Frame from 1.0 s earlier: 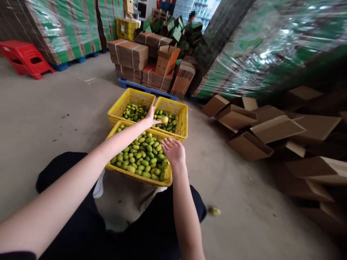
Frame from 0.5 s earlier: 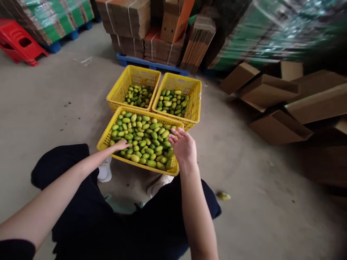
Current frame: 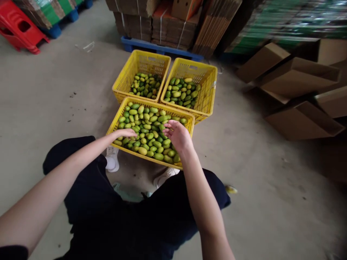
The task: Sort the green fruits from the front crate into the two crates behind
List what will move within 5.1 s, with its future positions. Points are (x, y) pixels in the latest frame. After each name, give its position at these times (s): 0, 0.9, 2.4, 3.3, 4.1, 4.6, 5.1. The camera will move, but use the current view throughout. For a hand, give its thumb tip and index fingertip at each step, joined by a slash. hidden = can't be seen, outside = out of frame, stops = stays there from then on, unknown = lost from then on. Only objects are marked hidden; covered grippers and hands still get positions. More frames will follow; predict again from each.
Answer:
light green mango: hidden (135, 117) (150, 113) (149, 106) (141, 114) (143, 114) (145, 117)
pale yellow mango: hidden hidden (162, 116) (163, 109) (165, 119) (163, 120) (161, 122)
left hand: (139, 136)/(137, 137) (132, 116)/(136, 113) (148, 103)/(155, 109) (152, 117)/(150, 101) (146, 100)/(146, 108) (144, 103)/(149, 107) (145, 101)/(152, 109)

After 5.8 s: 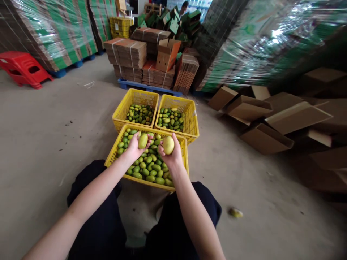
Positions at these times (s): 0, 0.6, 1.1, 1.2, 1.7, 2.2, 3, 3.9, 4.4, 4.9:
light green mango: (143, 141) (142, 139) (143, 138) (144, 138) (150, 136) (152, 136) (150, 131) (144, 132) (147, 132) (147, 132)
pale yellow mango: (168, 145) (165, 147) (161, 147) (159, 146) (160, 143) (164, 137) (164, 134) (171, 138) (160, 135) (159, 135)
left hand: (140, 133)/(146, 134) (144, 133)/(148, 135) (142, 133)/(146, 134) (143, 134)/(147, 134) (151, 132)/(150, 130) (156, 140)/(156, 133) (148, 129)/(150, 125) (143, 123)/(147, 120) (142, 125)/(148, 120) (142, 125)/(147, 123)
right hand: (171, 131)/(165, 139) (164, 135)/(162, 140) (162, 139)/(158, 139) (162, 140)/(158, 139) (160, 136)/(161, 136) (161, 140)/(167, 132) (166, 137)/(166, 132) (177, 129)/(173, 127) (166, 129)/(162, 126) (166, 129)/(163, 127)

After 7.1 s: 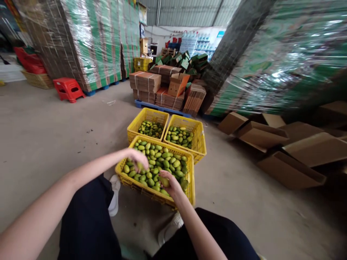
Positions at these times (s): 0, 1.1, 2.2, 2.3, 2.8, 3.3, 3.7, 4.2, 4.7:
pale yellow mango: (164, 181) (188, 133) hidden hidden hidden hidden hidden hidden hidden
green mango: hidden hidden hidden hidden (149, 156) (142, 153) (146, 155) (156, 147) (162, 142)
dark green mango: hidden hidden hidden hidden hidden hidden hidden (170, 150) (171, 143)
right hand: (160, 175)/(161, 171) (199, 121)/(199, 119) (174, 180)/(171, 178) (175, 181)/(173, 177) (173, 177)/(171, 171) (169, 175)/(170, 172) (167, 173)/(169, 172) (170, 152)/(171, 146) (169, 147)/(172, 139)

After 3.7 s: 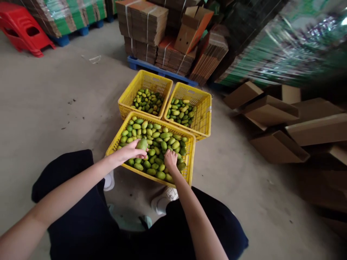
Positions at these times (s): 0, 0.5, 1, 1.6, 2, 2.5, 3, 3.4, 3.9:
green mango: (142, 145) (156, 139) (166, 136) (164, 134) (160, 138) (164, 132) (163, 127) (151, 132) (154, 135)
dark green mango: hidden (175, 143) (179, 136) (178, 138) (171, 142) (177, 136) (180, 135) (177, 144) (174, 145)
left hand: (148, 153)/(147, 145) (161, 147)/(163, 134) (170, 139)/(175, 129) (171, 143)/(170, 128) (165, 125)/(163, 139) (169, 140)/(166, 126) (159, 125)/(163, 117) (159, 119)/(159, 128) (158, 121)/(164, 128)
right hand: (166, 155)/(167, 153) (175, 147)/(176, 136) (176, 142)/(181, 131) (174, 143)/(182, 134) (175, 135)/(170, 138) (173, 141)/(183, 134) (185, 138)/(185, 129) (184, 131)/(177, 138) (178, 130)/(169, 137)

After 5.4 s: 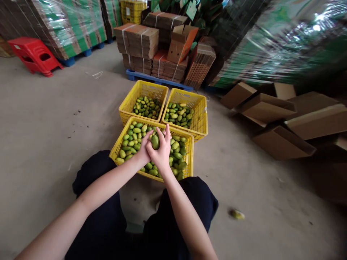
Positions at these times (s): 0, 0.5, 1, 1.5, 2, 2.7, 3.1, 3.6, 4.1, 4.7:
green mango: hidden (157, 125) (162, 132) (161, 130) (152, 138) (146, 158) (141, 155) (155, 141) (161, 140) (159, 131)
dark green mango: (155, 142) (181, 135) (175, 135) (174, 135) (167, 144) (164, 162) (161, 162) (164, 147) (173, 142) (173, 139)
right hand: (149, 141)/(154, 128) (174, 136)/(179, 130) (170, 137)/(172, 131) (169, 137)/(172, 129) (169, 140)/(171, 135) (165, 155)/(163, 156) (160, 152)/(153, 155) (164, 140)/(161, 143) (174, 135)/(169, 143) (166, 141)/(173, 137)

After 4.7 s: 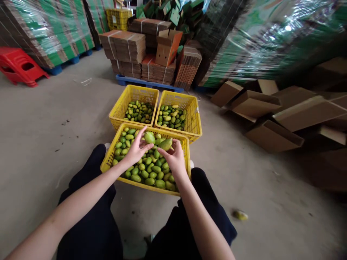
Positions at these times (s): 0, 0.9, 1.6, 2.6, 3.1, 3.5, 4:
green mango: (150, 137) (147, 142) (143, 145) (142, 144) (141, 146) (143, 149) (140, 146)
dark green mango: (165, 144) (158, 146) (159, 152) (160, 149) (155, 151) (154, 152) (157, 151)
left hand: (154, 144)/(149, 129) (151, 141)/(152, 139) (147, 138)/(146, 143) (142, 138)/(148, 137) (136, 139)/(141, 135) stops
right hand: (158, 147)/(165, 142) (153, 145)/(155, 144) (157, 141)/(159, 146) (162, 140)/(156, 138) (163, 141)/(158, 142) (162, 141)/(158, 142) (161, 143)/(160, 141)

